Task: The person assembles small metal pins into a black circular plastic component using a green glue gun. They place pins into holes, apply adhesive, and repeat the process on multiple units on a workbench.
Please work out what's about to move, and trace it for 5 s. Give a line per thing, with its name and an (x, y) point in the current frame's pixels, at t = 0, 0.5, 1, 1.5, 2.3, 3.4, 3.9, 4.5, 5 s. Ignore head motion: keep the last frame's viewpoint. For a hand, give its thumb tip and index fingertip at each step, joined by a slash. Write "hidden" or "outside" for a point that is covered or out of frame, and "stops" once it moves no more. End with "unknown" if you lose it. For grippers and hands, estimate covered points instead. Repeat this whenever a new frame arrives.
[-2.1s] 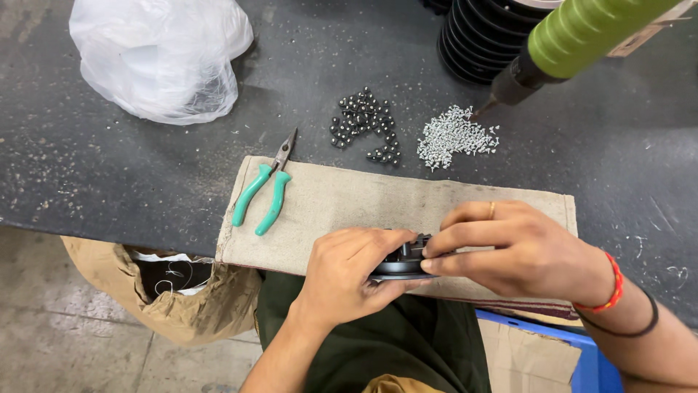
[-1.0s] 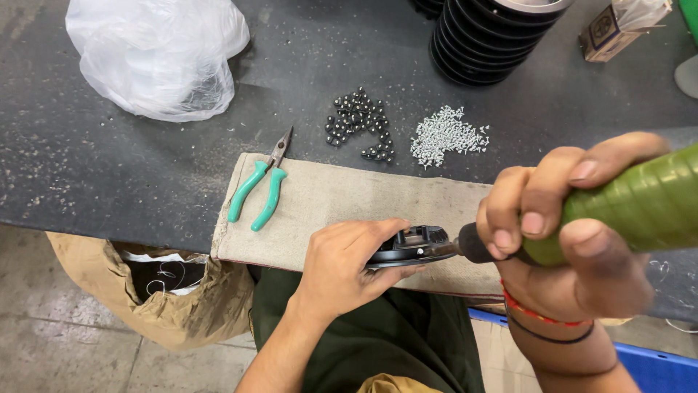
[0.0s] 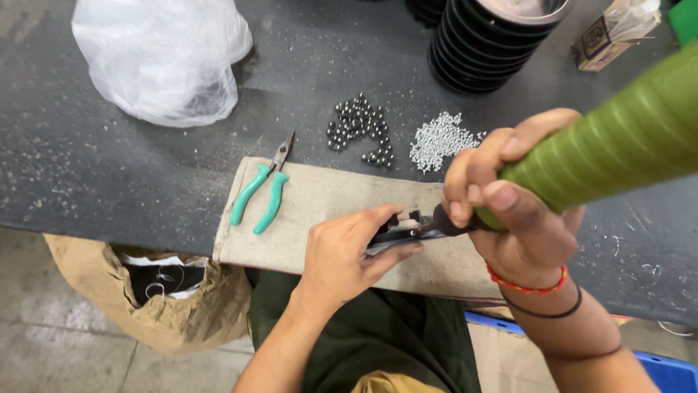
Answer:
green electric screwdriver: (594, 155) outside outside outside outside (540, 116) (532, 119) (511, 121) (515, 120)
black round plastic housing: (404, 233) (419, 269) outside (685, 195) stops
black round plastic housing: hidden outside outside outside (376, 206) (379, 218) (371, 212) stops
left hand: (417, 251)/(397, 208) (385, 251)/(388, 234) (395, 79)/(400, 67) (487, 30)/(499, 8) (330, 150)/(343, 158) (353, 205)/(355, 195) (330, 138)/(327, 135) (335, 152)/(331, 144) (337, 146)/(333, 140)
right hand: (505, 189)/(525, 143) (442, 277)/(449, 241) outside (691, 220)/(681, 224) (629, 153)/(609, 152) (444, 143)/(460, 131) (424, 145)/(445, 133) (419, 141)/(440, 131) (405, 149)/(429, 135)

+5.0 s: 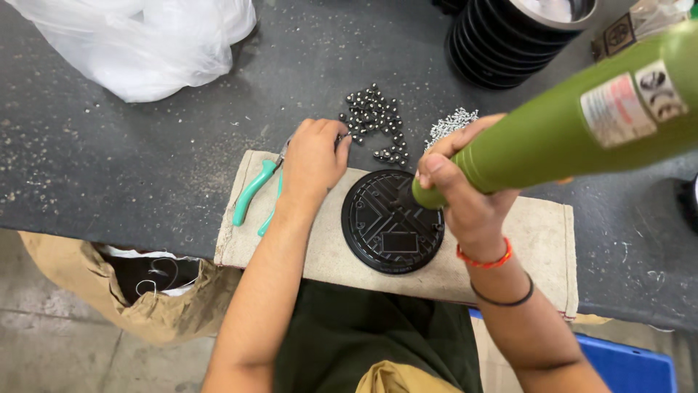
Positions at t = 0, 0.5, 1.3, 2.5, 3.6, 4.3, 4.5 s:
green electric screwdriver: (562, 131) (596, 142) (579, 144) (566, 143) (592, 121) (666, 126) (666, 126)
black round plastic housing: (393, 221) (405, 226) (402, 224) (397, 222) (397, 236) (370, 207) (370, 207)
dark round-headed metal pin: (341, 136) (403, 201) (404, 204) (405, 206) (400, 221) hidden hidden
left hand: (349, 142)/(345, 134) (398, 209)/(401, 198) (396, 211)/(398, 205) (372, 196)/(370, 177) (393, 282)/(386, 231) (314, 130)/(310, 121) (231, 32)/(237, 26)
right hand: (438, 156)/(467, 143) (505, 149)/(533, 142) (480, 150)/(505, 143) (474, 150)/(499, 144) (537, 128)/(553, 110) (493, 197)/(491, 191) (482, 201)/(479, 197)

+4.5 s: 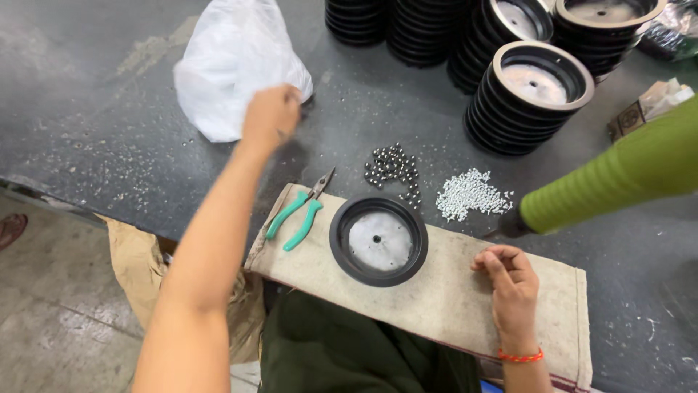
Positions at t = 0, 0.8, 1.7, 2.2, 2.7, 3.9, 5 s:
white plastic disc: hidden hidden hidden hidden hidden (372, 276) (432, 270)
translucent plastic bag of white discs: (238, 68) (237, 68) (236, 68) (228, 62) (227, 64) (237, 94) (237, 94)
left hand: (290, 99)/(296, 95) (185, 71)/(208, 78) (202, 51)/(206, 58) (201, 52)/(214, 61) (175, 51)/(211, 65) (343, 330)/(347, 309) (342, 263)/(339, 235)
right hand: (491, 256)/(489, 252) (488, 258)/(486, 254) (484, 260)/(483, 256) (479, 262)/(479, 258) (475, 262)/(474, 258) (427, 297)/(438, 263) (467, 295)/(468, 276)

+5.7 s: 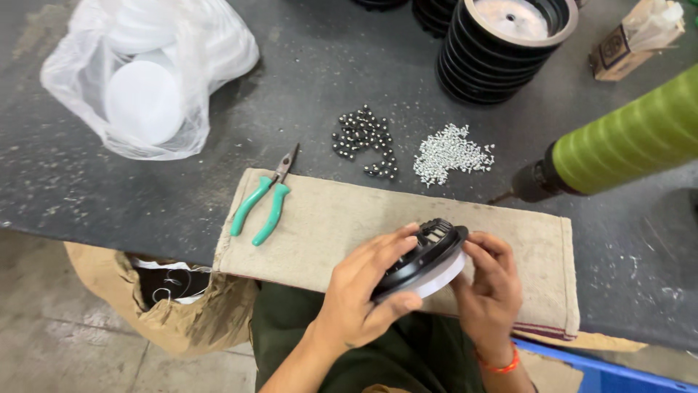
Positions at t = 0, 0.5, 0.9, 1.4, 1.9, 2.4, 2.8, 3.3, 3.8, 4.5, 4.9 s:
black round plastic housing: (423, 260) (426, 265) (409, 292) (413, 290) (413, 272) (415, 278) (425, 263) (423, 265) (402, 274) (398, 270) (396, 267)
left hand: (419, 298)/(410, 241) (423, 313)/(413, 252) (403, 320)/(408, 273) (406, 317)/(405, 266) (408, 297)/(404, 249) (413, 304)/(404, 255) (425, 282)/(412, 244) (424, 287)/(415, 243) (411, 293)/(406, 250) (410, 292)/(408, 246) (408, 291)/(407, 243)
right hand: (447, 272)/(462, 244) (423, 281)/(466, 256) (411, 290)/(423, 259) (412, 296)/(423, 257) (443, 189)/(446, 181) (441, 184)/(443, 180) (450, 178)/(452, 173) (463, 211)/(458, 198) (439, 285)/(425, 276) (447, 295)/(428, 273) (447, 295)/(430, 268)

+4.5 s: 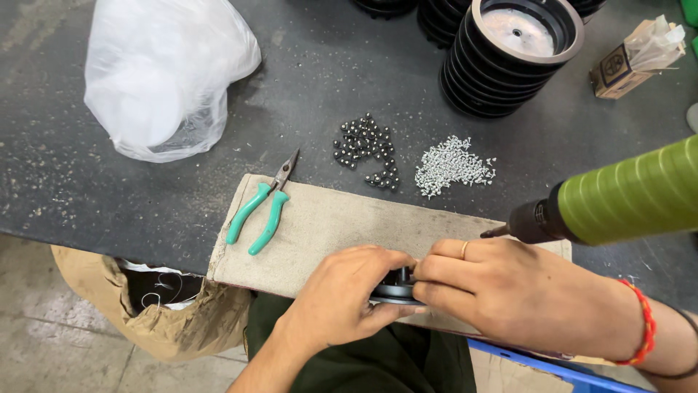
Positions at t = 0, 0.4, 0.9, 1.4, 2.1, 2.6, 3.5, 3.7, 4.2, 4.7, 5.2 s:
green electric screwdriver: (627, 199) (627, 199) (627, 199) (627, 199) (627, 199) (627, 199) (652, 253) (652, 252) (645, 249) (644, 255) (651, 240)
black round plastic housing: (397, 288) (395, 285) (399, 281) (397, 280) (398, 287) (414, 282) (420, 279) (422, 277) (421, 274) (422, 273) (428, 260)
small silver screw: hidden hidden hidden hidden hidden (419, 287) (428, 282) (429, 280) (431, 278) (432, 278) (437, 264)
left hand: (408, 310)/(407, 262) (405, 307)/(406, 259) (404, 304)/(405, 258) (411, 304)/(405, 257) (409, 307)/(405, 262) (409, 307)/(404, 258) (421, 303)/(410, 258) (423, 302)/(411, 256) (426, 300)/(411, 254) (429, 298)/(412, 254) (432, 284)/(416, 242)
right hand: (447, 316)/(428, 292) (447, 315)/(430, 287) (432, 298)/(415, 290) (437, 297)/(414, 289) (437, 302)/(426, 293) (515, 276)/(494, 260) (643, 281)/(627, 233) (639, 279)/(624, 233) (600, 269)/(603, 229) (580, 274)/(603, 227) (533, 250)/(587, 200)

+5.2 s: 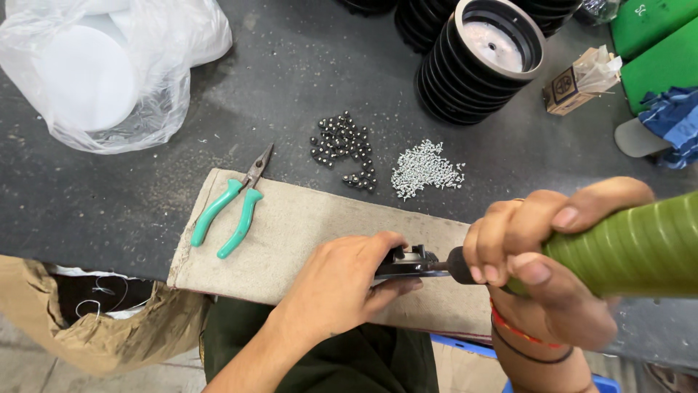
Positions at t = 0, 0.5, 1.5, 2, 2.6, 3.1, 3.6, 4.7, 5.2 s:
green electric screwdriver: (616, 249) (617, 185) (587, 126) (587, 126) (587, 126) (587, 126) (587, 126) (587, 126) (620, 221)
black round plastic housing: (410, 263) (401, 276) (380, 303) (391, 307) (396, 291) (412, 268) (415, 277) (394, 293) (412, 290)
left hand: (414, 287)/(398, 245) (406, 299)/(389, 254) (375, 330)/(376, 278) (394, 335)/(386, 288) (388, 308)/(388, 267) (414, 291)/(395, 245) (420, 296)/(399, 252) (398, 305)/(393, 268) (416, 308)/(399, 268)
right hand: (525, 259)/(575, 214) (501, 256)/(528, 202) (384, 314)/(388, 279) (385, 318)/(397, 278) (420, 194)/(422, 184) (426, 180)/(424, 178) (421, 187)/(420, 179) (441, 308)/(423, 301) (595, 243)/(601, 212)

